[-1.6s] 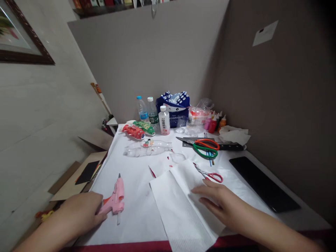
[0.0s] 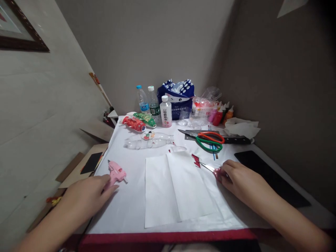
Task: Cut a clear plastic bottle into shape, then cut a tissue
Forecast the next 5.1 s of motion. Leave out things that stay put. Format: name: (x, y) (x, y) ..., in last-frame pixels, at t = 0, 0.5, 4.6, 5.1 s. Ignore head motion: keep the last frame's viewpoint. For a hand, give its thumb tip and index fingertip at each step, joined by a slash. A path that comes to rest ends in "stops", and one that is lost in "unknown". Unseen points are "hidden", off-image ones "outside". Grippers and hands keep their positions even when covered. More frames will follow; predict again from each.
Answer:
small red-handled scissors: (215, 172) (224, 168) hidden hidden
left hand: (116, 185)/(107, 190) (173, 202)/(176, 185) (175, 208)/(169, 170) (173, 202)/(168, 167)
right hand: (222, 173)/(222, 177) (230, 172)/(230, 173) unknown

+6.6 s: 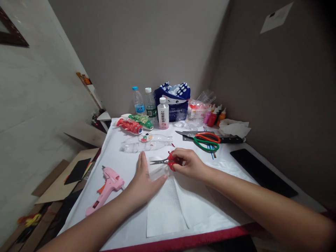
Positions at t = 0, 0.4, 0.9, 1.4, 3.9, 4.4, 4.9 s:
white paper tissue: (175, 197) (166, 178) (155, 174) (169, 171) (163, 166) (160, 169) (159, 172)
small red-handled scissors: (169, 161) (165, 143) (173, 167) (188, 151) hidden hidden hidden
left hand: (163, 173)/(142, 151) (162, 175)/(162, 166) (153, 172)/(168, 173) (167, 189)/(173, 176) (164, 173)/(161, 174) (167, 178)/(167, 168) (172, 182)/(168, 161)
right hand: (174, 164)/(170, 165) (169, 149)/(166, 146) (169, 176)/(164, 179) (183, 158)/(183, 164) unknown

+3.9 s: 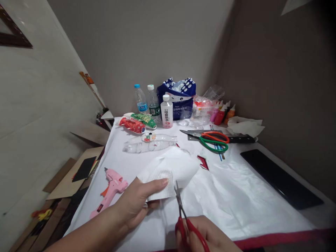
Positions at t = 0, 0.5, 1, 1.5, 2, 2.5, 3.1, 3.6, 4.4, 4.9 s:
white paper tissue: (168, 173) (165, 176) (163, 180) (165, 177) (165, 178) (166, 178) (169, 185) (171, 180) (168, 182) (167, 181)
left hand: (169, 179)/(165, 179) (173, 187)/(172, 172) (178, 192)/(173, 166) (180, 190)/(175, 167) (179, 193)/(173, 165) (178, 195)/(174, 171) (164, 177)/(174, 181) (165, 188)/(172, 180) (178, 195)/(181, 180) (179, 194)/(180, 177)

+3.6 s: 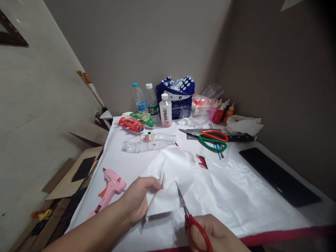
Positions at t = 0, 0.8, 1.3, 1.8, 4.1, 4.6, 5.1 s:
white paper tissue: (169, 179) (166, 181) (165, 181) (166, 181) (168, 182) (163, 182) (163, 179)
small red-handled scissors: (188, 216) (186, 212) (186, 211) (188, 216) hidden (176, 215) (178, 216)
left hand: (163, 187)/(171, 179) (176, 194)/(180, 179) (177, 193)/(178, 177) (175, 187)/(176, 176) (167, 188)/(171, 174) (158, 170)/(159, 187) (172, 184)/(172, 184)
right hand: (185, 238)/outside (188, 225)/(203, 250) (187, 220)/(201, 246) (184, 228)/(199, 250) unknown

